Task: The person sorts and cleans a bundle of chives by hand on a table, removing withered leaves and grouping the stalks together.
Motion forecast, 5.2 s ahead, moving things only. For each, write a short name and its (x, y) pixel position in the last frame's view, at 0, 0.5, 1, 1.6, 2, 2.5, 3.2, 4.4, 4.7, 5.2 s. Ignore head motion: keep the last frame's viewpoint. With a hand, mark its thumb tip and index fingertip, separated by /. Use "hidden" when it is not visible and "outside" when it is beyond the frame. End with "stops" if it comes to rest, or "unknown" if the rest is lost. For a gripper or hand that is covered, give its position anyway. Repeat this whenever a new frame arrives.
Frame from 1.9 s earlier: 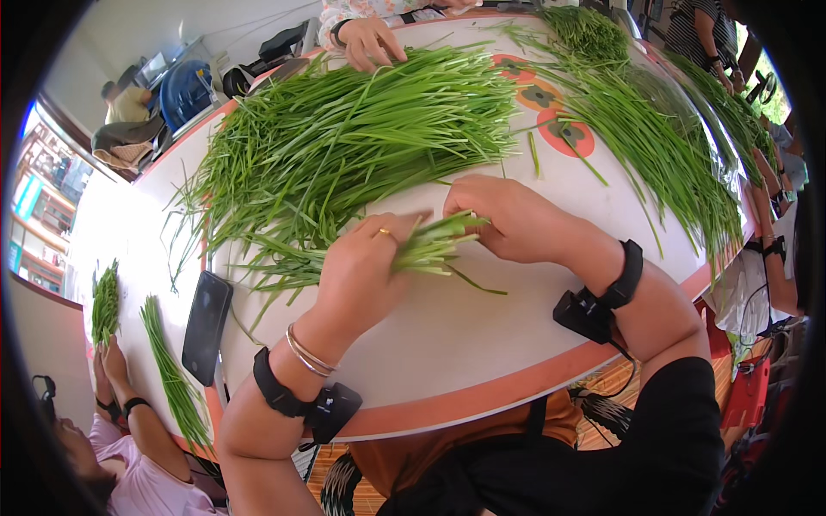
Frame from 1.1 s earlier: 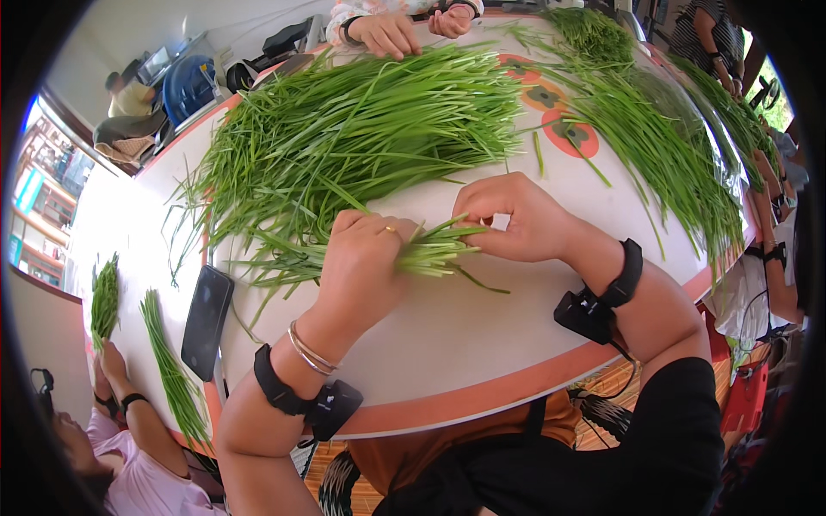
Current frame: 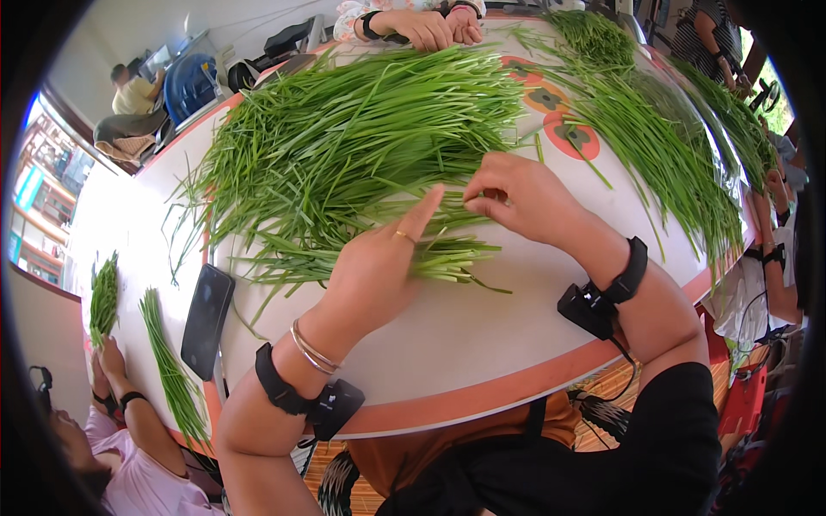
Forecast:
left hand: (407, 274)/(439, 212) (410, 275)/(422, 254) (411, 259)/(437, 224) (415, 289)/(446, 248) (411, 270)/(425, 249) (411, 267)/(433, 228) (420, 272)/(436, 225) (424, 270)/(440, 236) (423, 259)/(438, 238) (425, 283)/(462, 227)
right hand: (478, 201)/(482, 195) (486, 220)/(502, 208) (489, 173)/(499, 170) (489, 229)/(501, 220) (499, 197)/(497, 188) (465, 229)/(459, 223) (486, 191)/(486, 189) (490, 198)/(503, 186) (477, 190)/(487, 188) (493, 214)/(500, 201)

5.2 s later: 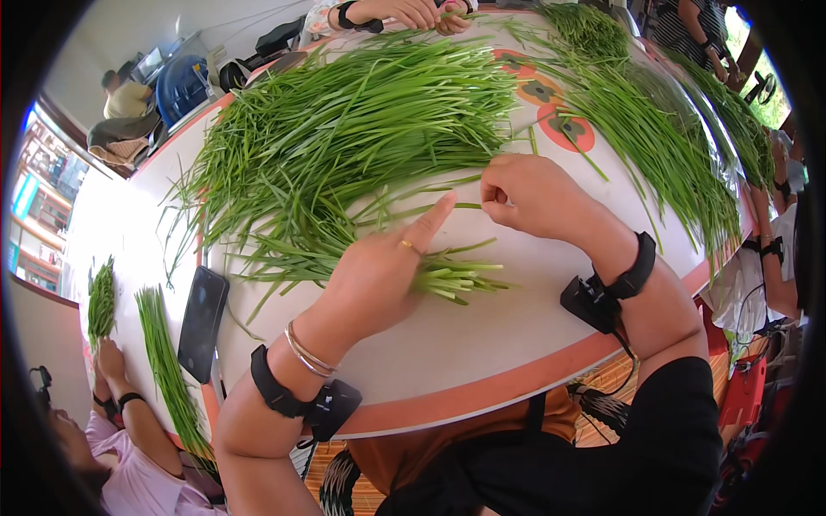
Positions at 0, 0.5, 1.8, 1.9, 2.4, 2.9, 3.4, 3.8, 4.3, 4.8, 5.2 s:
small bunch of green chives: (324, 261) (319, 262) (318, 256) (314, 256) (311, 260) (309, 256) (305, 257) (300, 255) (315, 275) (321, 269) (322, 263)
left hand: (419, 280)/(455, 223) (409, 267)/(420, 250) (421, 260)/(403, 172) (414, 253)/(418, 187) (403, 264)/(409, 247) (405, 254)/(420, 206) (415, 246)/(418, 196) (403, 244)/(414, 211) (406, 286)/(413, 251) (413, 283)/(425, 261) (413, 285)/(430, 262)
right hand: (487, 209)/(494, 196) (498, 190)/(498, 183) (483, 142)/(485, 130) (455, 213)/(451, 199) (501, 173)/(509, 167) (455, 211)/(451, 204) (452, 240)/(435, 203) (450, 239)/(434, 216) (503, 177)/(511, 172) (487, 190)/(501, 181) (465, 230)/(472, 227)

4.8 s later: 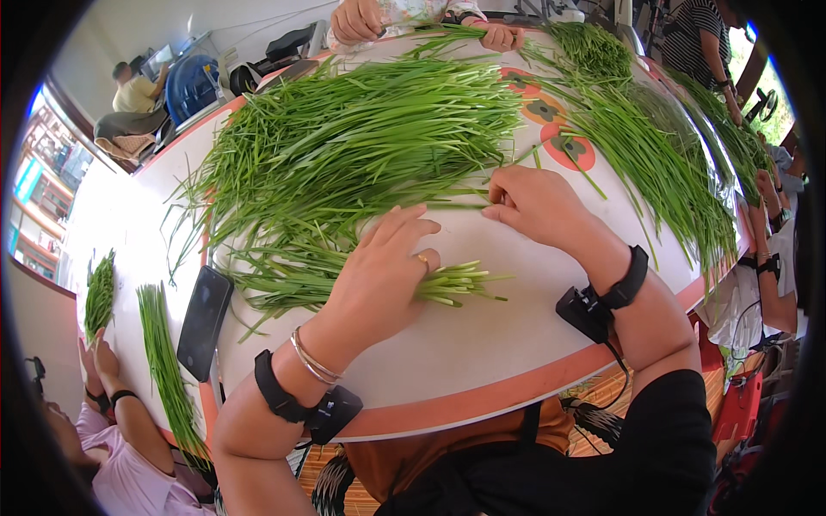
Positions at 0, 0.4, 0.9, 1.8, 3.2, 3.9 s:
left hand: (416, 292)/(428, 271) (416, 294)/(433, 272) (429, 266)/(448, 215) (423, 289)/(435, 273) (426, 304)/(463, 279) (422, 274)/(435, 252)
right hand: (490, 205)/(504, 197) (468, 243)/(475, 240) (486, 185)/(491, 182) (491, 184)/(484, 166) (498, 194)/(504, 187) (497, 209)/(500, 202)

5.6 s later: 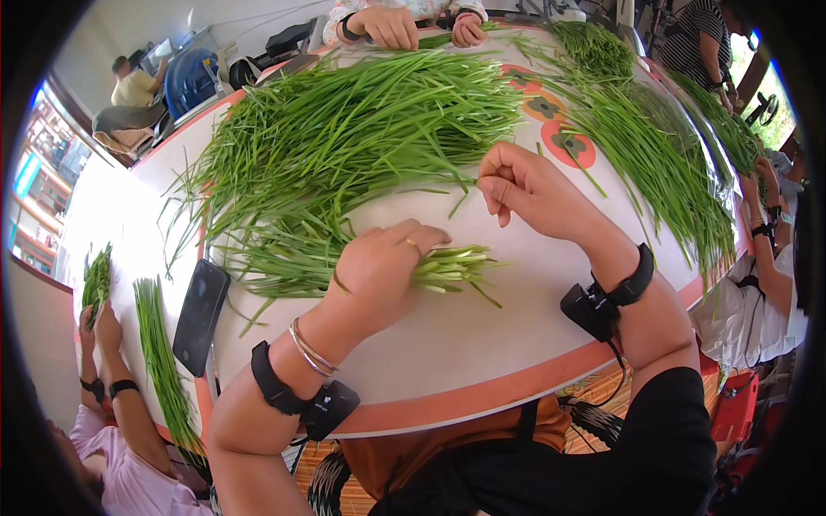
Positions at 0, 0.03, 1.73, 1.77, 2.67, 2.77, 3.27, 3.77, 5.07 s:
left hand: (416, 275)/(432, 254) (418, 275)/(434, 253) (432, 305)/(461, 287) (434, 308)/(465, 292) (412, 284)/(424, 254) (413, 276)/(425, 252) (411, 271)/(421, 245) (428, 304)/(441, 284) (423, 282)/(443, 267)
right hand: (482, 190)/(487, 193) (480, 193)/(484, 196) (462, 221)/(445, 204) (459, 228)/(439, 210) (469, 225)/(456, 216) (474, 207)/(460, 191) (477, 247)/(452, 245) (476, 211)/(472, 198) (463, 218)/(448, 196)

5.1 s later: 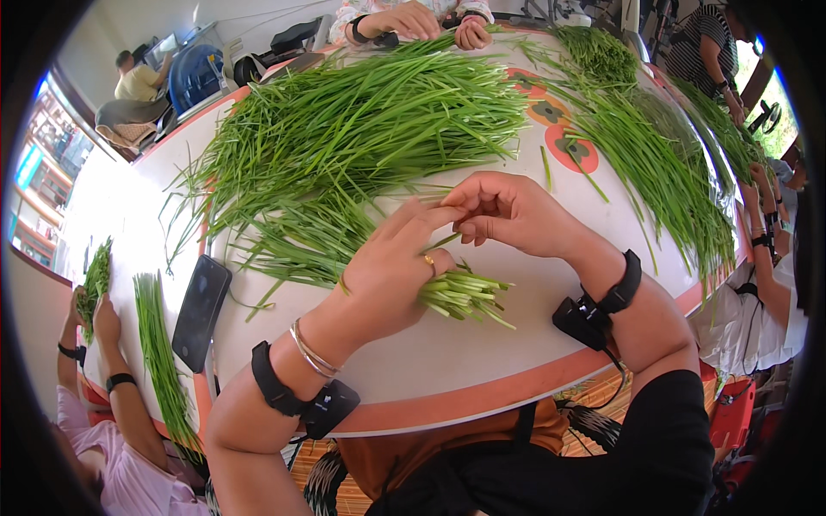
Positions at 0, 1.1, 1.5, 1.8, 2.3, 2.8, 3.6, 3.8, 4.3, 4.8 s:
small bunch of green chives: (334, 249) (321, 252) (319, 253) (331, 255) (332, 254) (321, 254) (320, 254) (322, 254) stops
left hand: (425, 282)/(446, 268) (416, 273)/(423, 252) (418, 262)/(426, 247) (423, 289)/(448, 260) (428, 298)/(446, 270) (405, 269)/(424, 243) (411, 265)/(426, 236) (413, 270)/(430, 240) (418, 283)/(425, 259) (420, 280)/(440, 259)
right hand: (467, 219)/(452, 197) (486, 197)/(485, 182) (483, 193)/(487, 186) (477, 199)/(468, 178) (483, 198)/(479, 172) (494, 169)/(499, 171) (462, 207)/(456, 207) (465, 229)/(450, 224) (501, 187)/(500, 179) (465, 239)/(461, 233)

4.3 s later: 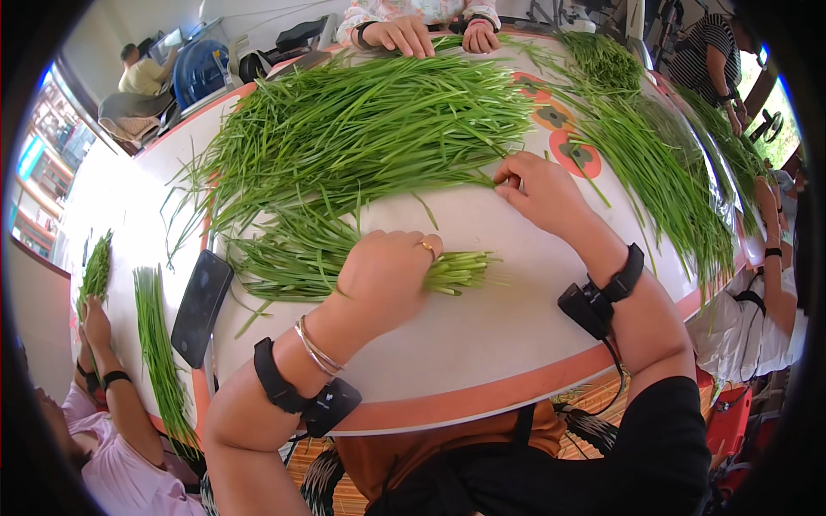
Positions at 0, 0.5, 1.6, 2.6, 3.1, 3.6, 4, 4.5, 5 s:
small bunch of green chives: (325, 257) (332, 254) (339, 254) stops
left hand: (422, 283)/(429, 259) (423, 280)/(445, 259) (432, 303)/(455, 285) (433, 300)/(460, 270) (436, 305)/(474, 269) (434, 304)/(465, 278) (436, 289)/(459, 275) (432, 298)/(449, 281) (431, 294)/(447, 277)
right hand: (505, 190)/(504, 182) (470, 240)/(466, 234) (488, 204)/(490, 194) (491, 190)/(485, 180) (501, 173)/(500, 164) (495, 193)/(499, 178) (488, 197)/(494, 185) (489, 201)/(499, 193) (486, 205)/(479, 196)

